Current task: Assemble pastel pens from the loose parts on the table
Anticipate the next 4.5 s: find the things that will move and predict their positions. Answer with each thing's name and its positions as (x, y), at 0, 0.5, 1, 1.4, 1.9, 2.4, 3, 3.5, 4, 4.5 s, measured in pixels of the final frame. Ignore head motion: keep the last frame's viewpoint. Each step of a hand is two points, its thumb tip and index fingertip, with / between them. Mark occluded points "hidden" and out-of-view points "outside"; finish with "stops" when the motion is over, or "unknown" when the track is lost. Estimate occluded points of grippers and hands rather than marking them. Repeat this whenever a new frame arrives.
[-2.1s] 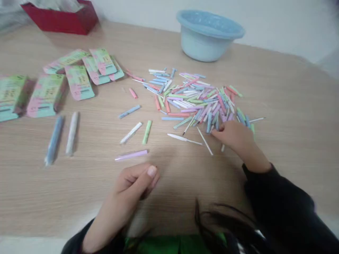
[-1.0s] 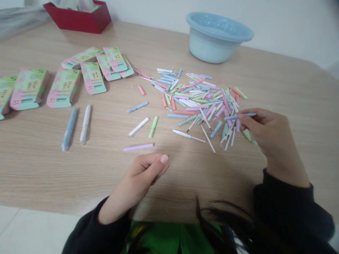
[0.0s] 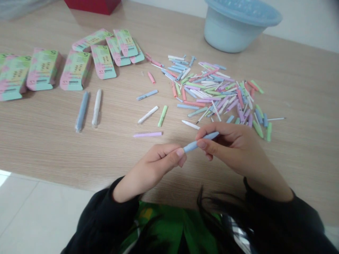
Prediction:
blue pen front section with refill: (203, 141) (187, 151) (181, 148) (174, 151) (175, 149) (199, 131) (201, 128) (198, 131) (196, 132) (192, 131)
blue pen rear barrel: hidden (170, 162) (166, 157) (160, 159) (166, 153) (173, 148) (176, 141) (177, 142) (172, 147) (170, 149)
left hand: (186, 149)/(177, 171) (170, 180)/(186, 152) (165, 175)/(174, 139) (170, 170)/(171, 150) (165, 170)/(162, 141) (180, 155)/(188, 148) (175, 136)/(175, 147) (179, 138)/(179, 139) (175, 134)/(174, 158) (175, 135)/(178, 158)
right hand: (193, 146)/(196, 144) (176, 160)/(178, 160) (171, 158)/(169, 158) (164, 158)/(162, 159) (165, 156)/(163, 159) (181, 141)/(183, 138) (188, 134)/(187, 131) (184, 138)/(181, 134) (182, 141)/(181, 138) (177, 141)/(176, 139)

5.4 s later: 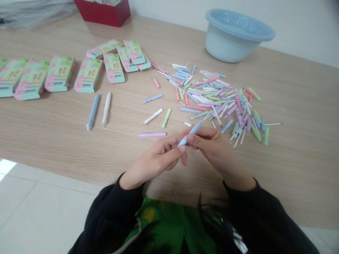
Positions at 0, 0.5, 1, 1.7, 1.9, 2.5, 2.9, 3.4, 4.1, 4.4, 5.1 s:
blue pen front section with refill: (193, 131) (191, 132) (196, 134) (188, 138) (191, 139) (192, 140) (193, 141) (190, 144) (196, 127) (198, 122) (196, 131)
blue pen rear barrel: (180, 145) (180, 146) (179, 147) (166, 150) (170, 150) (173, 149) (172, 150) (171, 152) (172, 143) (177, 138) hidden
left hand: (189, 146)/(190, 152) (186, 136)/(179, 155) (184, 148)/(191, 154) (180, 146)/(190, 141) (183, 149)/(190, 145) (183, 150)/(188, 149) (184, 151)/(188, 151) (180, 152)/(184, 152) (189, 134)/(188, 148) (192, 128)/(196, 143) (194, 137)/(192, 149)
right hand: (186, 137)/(184, 135) (177, 148)/(177, 144) (186, 136)/(187, 137) (181, 142)/(181, 136) (181, 141)/(188, 141) (178, 145)/(192, 146) (179, 146)/(191, 148) (174, 153)/(182, 147) (185, 133)/(187, 135) (185, 124)/(187, 127) (187, 133)/(195, 135)

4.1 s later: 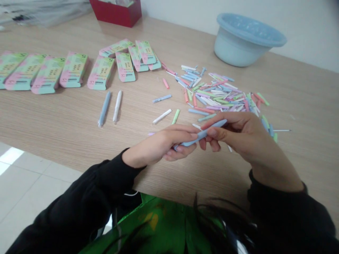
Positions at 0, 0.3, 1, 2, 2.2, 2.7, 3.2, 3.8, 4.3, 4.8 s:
blue pen front section with refill: (212, 128) (214, 123) (208, 132) (208, 132) (211, 128) (205, 130) (207, 127) (190, 102) (170, 106) (168, 104)
blue pen rear barrel: (186, 143) (191, 138) hidden hidden (188, 135) (181, 138) (178, 148) (173, 137) (170, 139) (169, 141)
left hand: (203, 135)/(202, 149) (207, 129)/(210, 144) (206, 139)/(203, 150) (197, 142)/(205, 142) (201, 140)/(194, 132) (191, 135)/(191, 143) (199, 141)/(197, 145) (188, 109)/(189, 119) (171, 109)/(175, 113) (169, 110)/(174, 114)
right hand: (202, 133)/(201, 136) (203, 125)/(202, 128) (200, 134)/(207, 137) (200, 133)/(206, 133) (205, 127)/(209, 132) (199, 129)/(203, 132) (201, 126)/(203, 127) (194, 115)/(202, 111) (173, 148)/(170, 136) (174, 151)/(172, 142)

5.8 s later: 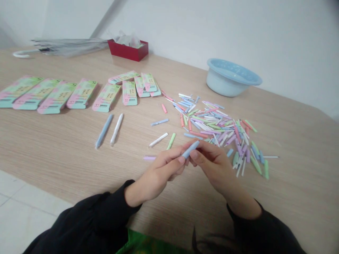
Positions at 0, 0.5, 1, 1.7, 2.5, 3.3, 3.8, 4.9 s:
blue pen front section with refill: (191, 149) (203, 153) (208, 152) (214, 149) (205, 150) (199, 153) (198, 153) (177, 149)
blue pen rear barrel: (168, 170) (174, 171) (180, 172) (182, 158) (178, 158) (178, 160) hidden hidden
left hand: (188, 157)/(190, 168) (197, 164)/(191, 179) (194, 162)/(199, 174) (188, 144)/(187, 157) (182, 144)/(184, 165) (185, 148)/(183, 166) (188, 152)/(182, 158) (173, 155)/(178, 164)
right hand: (190, 152)/(184, 156) (201, 154)/(201, 153) (203, 153)/(203, 154) (211, 148)/(213, 149) (201, 149)/(201, 150) (195, 151)/(197, 152) (195, 151)/(197, 152) (165, 156)/(170, 156)

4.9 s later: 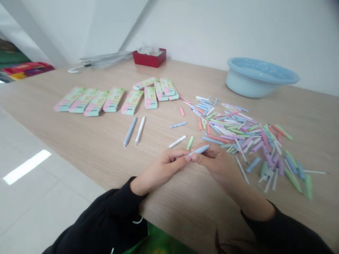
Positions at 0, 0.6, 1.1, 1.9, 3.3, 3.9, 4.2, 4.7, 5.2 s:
blue pen front section with refill: (199, 151) (123, 124) (127, 125) stops
purple pen barrel: (172, 158) (172, 158) (172, 158) (172, 156) (201, 132) (208, 157) (201, 161) (203, 156) (203, 158)
left hand: (195, 156)/(199, 166) (120, 128)/(122, 132) (126, 130)/(126, 129) (160, 154)/(164, 146) (198, 131)/(202, 138) (209, 159)/(207, 157) (203, 163)/(203, 169) (199, 157)/(202, 162) (200, 159)/(200, 164)
right hand: (186, 156)/(191, 157) (193, 173)/(190, 177) (211, 189)/(209, 198) (183, 161)/(180, 163) (210, 160)/(201, 149) (206, 170)/(197, 159) (206, 164)/(200, 164) (215, 163)/(211, 160) (213, 162)/(211, 162)

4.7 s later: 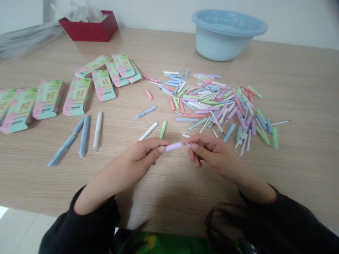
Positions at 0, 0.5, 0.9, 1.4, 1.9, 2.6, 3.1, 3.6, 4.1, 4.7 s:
purple pen barrel: (168, 148) (170, 149) (163, 149) (168, 148) (175, 146) (175, 146) (173, 148) (171, 150) (170, 151) (180, 152)
small purple pen clicker insert: (188, 145) (187, 147) (195, 141) (186, 148) (186, 152) (186, 158) (191, 151) (189, 153) (190, 143) (192, 147)
left hand: (168, 149)/(174, 152) (169, 149)/(173, 154) (164, 149)/(164, 150) (184, 155)/(183, 155) (182, 155)/(178, 168) (186, 160)/(182, 174) (188, 155)/(186, 168) (187, 156)/(188, 167) (168, 155)/(168, 156) (176, 157)/(178, 165)
right hand: (187, 149)/(184, 146) (186, 149)/(184, 148) (194, 142)/(193, 141) (189, 148)/(185, 148) (191, 152)/(195, 158) (186, 158)/(191, 163) (193, 155)/(182, 149) (190, 156)/(182, 160) (194, 142)/(188, 144) (194, 144)/(189, 149)

